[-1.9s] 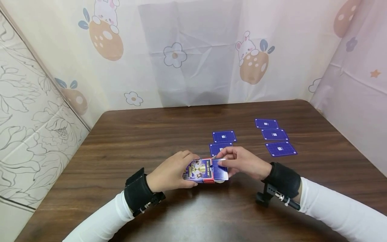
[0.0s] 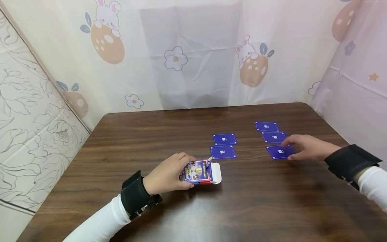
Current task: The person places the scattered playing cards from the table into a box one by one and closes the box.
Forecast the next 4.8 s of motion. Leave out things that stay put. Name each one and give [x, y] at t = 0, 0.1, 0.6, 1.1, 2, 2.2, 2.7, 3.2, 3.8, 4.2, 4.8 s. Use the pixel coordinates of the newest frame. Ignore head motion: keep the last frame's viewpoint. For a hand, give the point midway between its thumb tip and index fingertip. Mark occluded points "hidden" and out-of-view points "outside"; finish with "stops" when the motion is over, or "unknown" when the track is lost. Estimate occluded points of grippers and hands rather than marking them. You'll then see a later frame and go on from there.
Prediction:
blue and red card box: [197, 172] [196, 172] [195, 172] [195, 171] [198, 166] [197, 160] [196, 151] [192, 146] [192, 145] [195, 147] [196, 148]
blue playing card: [281, 152] [281, 152] [280, 151] [281, 151] [265, 141] [253, 137] [237, 136] [229, 134] [229, 134] [226, 141] [220, 144]
left hand: [201, 174] [200, 174] [199, 173] [199, 173] [202, 168] [203, 163] [202, 155] [198, 149] [198, 148] [200, 151] [202, 152]
right hand: [291, 155] [294, 153] [294, 151] [294, 151] [282, 137] [271, 133] [255, 131] [246, 130] [245, 131] [241, 137] [237, 138]

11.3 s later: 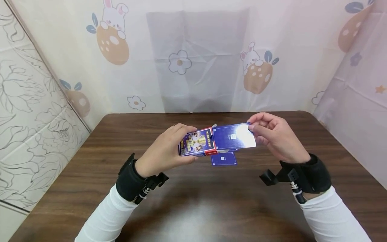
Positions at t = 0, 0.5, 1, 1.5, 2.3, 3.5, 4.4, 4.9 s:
blue and red card box: [197, 143] [200, 145] [204, 149] [205, 149] [199, 142] stops
blue playing card: [233, 136] [225, 141] [225, 147] [222, 147] hidden hidden hidden hidden
left hand: [203, 145] [206, 148] [210, 152] [210, 152] [203, 146] stops
right hand: [256, 127] [247, 131] [235, 138] [229, 141] [239, 138] [235, 158] [234, 156] [238, 152]

